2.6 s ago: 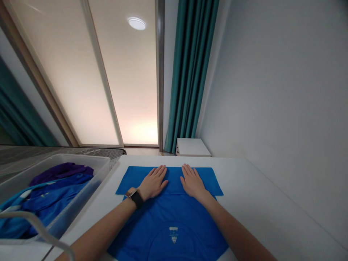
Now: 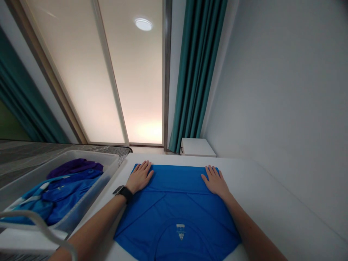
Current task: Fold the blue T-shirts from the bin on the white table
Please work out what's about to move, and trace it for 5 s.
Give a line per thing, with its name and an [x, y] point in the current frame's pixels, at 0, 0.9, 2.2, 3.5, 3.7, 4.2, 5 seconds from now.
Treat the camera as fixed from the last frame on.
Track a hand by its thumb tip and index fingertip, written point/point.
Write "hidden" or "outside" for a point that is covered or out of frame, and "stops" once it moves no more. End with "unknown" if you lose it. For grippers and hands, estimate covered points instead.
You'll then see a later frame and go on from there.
left hand: [153, 172]/[152, 163] [144, 179]/[143, 169] [155, 172]/[154, 163] [162, 170]/[160, 161] stops
right hand: [202, 175]/[206, 167] [205, 178]/[208, 170] [198, 176]/[201, 167] [177, 172]/[181, 164] [177, 172]/[181, 164] [206, 171]/[210, 165] [209, 174]/[211, 167]

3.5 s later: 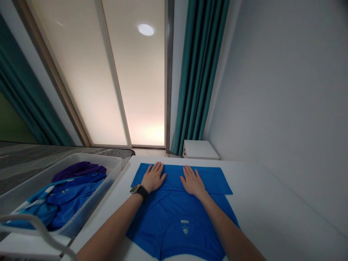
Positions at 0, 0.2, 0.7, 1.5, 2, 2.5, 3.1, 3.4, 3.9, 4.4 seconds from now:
right hand: [181, 176]/[184, 167] [181, 176]/[184, 167] [210, 175]/[214, 168] [214, 178]/[216, 171] [205, 182]/[207, 173] unknown

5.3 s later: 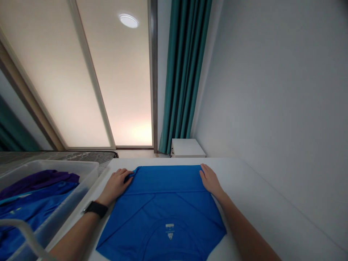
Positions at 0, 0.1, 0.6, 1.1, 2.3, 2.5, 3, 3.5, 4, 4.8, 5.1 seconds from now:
blue marathon T-shirt: [169, 204] [168, 204] [168, 205] [168, 204] [169, 191] [169, 188] [169, 189] [169, 198] stops
left hand: [133, 177]/[134, 174] [133, 177]/[134, 174] [129, 172]/[130, 169] [127, 168]/[128, 168] [130, 159]/[127, 159] [128, 156]/[125, 156] [120, 162]/[116, 163] [110, 215]/[117, 202] [112, 213]/[113, 213] [110, 219]/[112, 217] [111, 218]/[115, 215]
right hand: [200, 171]/[200, 165] [203, 169]/[202, 163] [202, 167]/[200, 165] [203, 169]/[202, 168] [203, 159]/[202, 157] [203, 156]/[203, 154] [213, 162]/[211, 161] [222, 190]/[218, 194] [217, 199]/[212, 197] [218, 203]/[211, 203] [218, 203]/[211, 203]

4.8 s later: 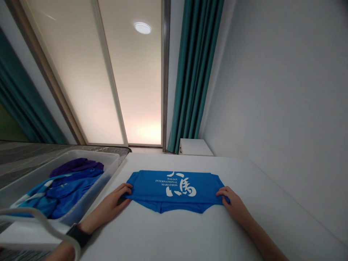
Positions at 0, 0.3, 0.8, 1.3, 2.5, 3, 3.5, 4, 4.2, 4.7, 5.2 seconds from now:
blue marathon T-shirt: [176, 190] [176, 190] [176, 190] [176, 190] [182, 185] stops
left hand: [130, 198]/[131, 197] [131, 198]/[133, 197] [131, 198]/[132, 197] [131, 197]/[132, 198] [138, 202]/[142, 197] [131, 180]/[136, 180] [142, 178]/[142, 178] [141, 180]/[143, 173] [140, 181]/[144, 174] [131, 176]/[139, 172] [144, 178]/[145, 169]
right hand: [222, 197]/[216, 196] [223, 197]/[216, 196] [224, 194]/[219, 195] [180, 189]/[176, 181] [144, 206]/[144, 187] [144, 200]/[141, 190] [141, 205]/[139, 192] [139, 205]/[137, 193] [139, 205]/[137, 193] [143, 198]/[139, 191] [158, 166]/[157, 171]

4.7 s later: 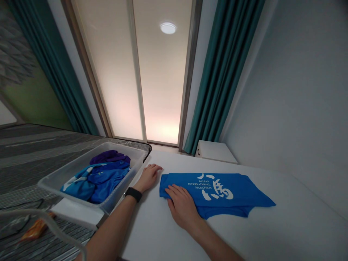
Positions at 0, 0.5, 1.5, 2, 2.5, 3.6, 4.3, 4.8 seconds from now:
left hand: [155, 173]/[162, 170] [168, 177]/[168, 168] [165, 165]/[166, 174] [163, 171]/[164, 173] [183, 188]/[181, 172] [162, 172]/[165, 168] [162, 171]/[164, 168] [180, 190]/[178, 176]
right hand: [168, 198]/[164, 190] [185, 167]/[182, 172] [169, 205]/[164, 192] [170, 205]/[164, 194] [189, 188]/[189, 176] stops

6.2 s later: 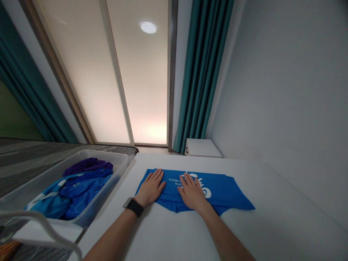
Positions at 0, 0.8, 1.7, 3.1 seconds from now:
left hand: [165, 183]/[165, 173] [166, 184]/[164, 172] [178, 187]/[177, 175] [232, 208]/[231, 203]
right hand: [178, 186]/[180, 175] [193, 184]/[193, 174] [197, 186]/[199, 175] [235, 178]/[228, 174]

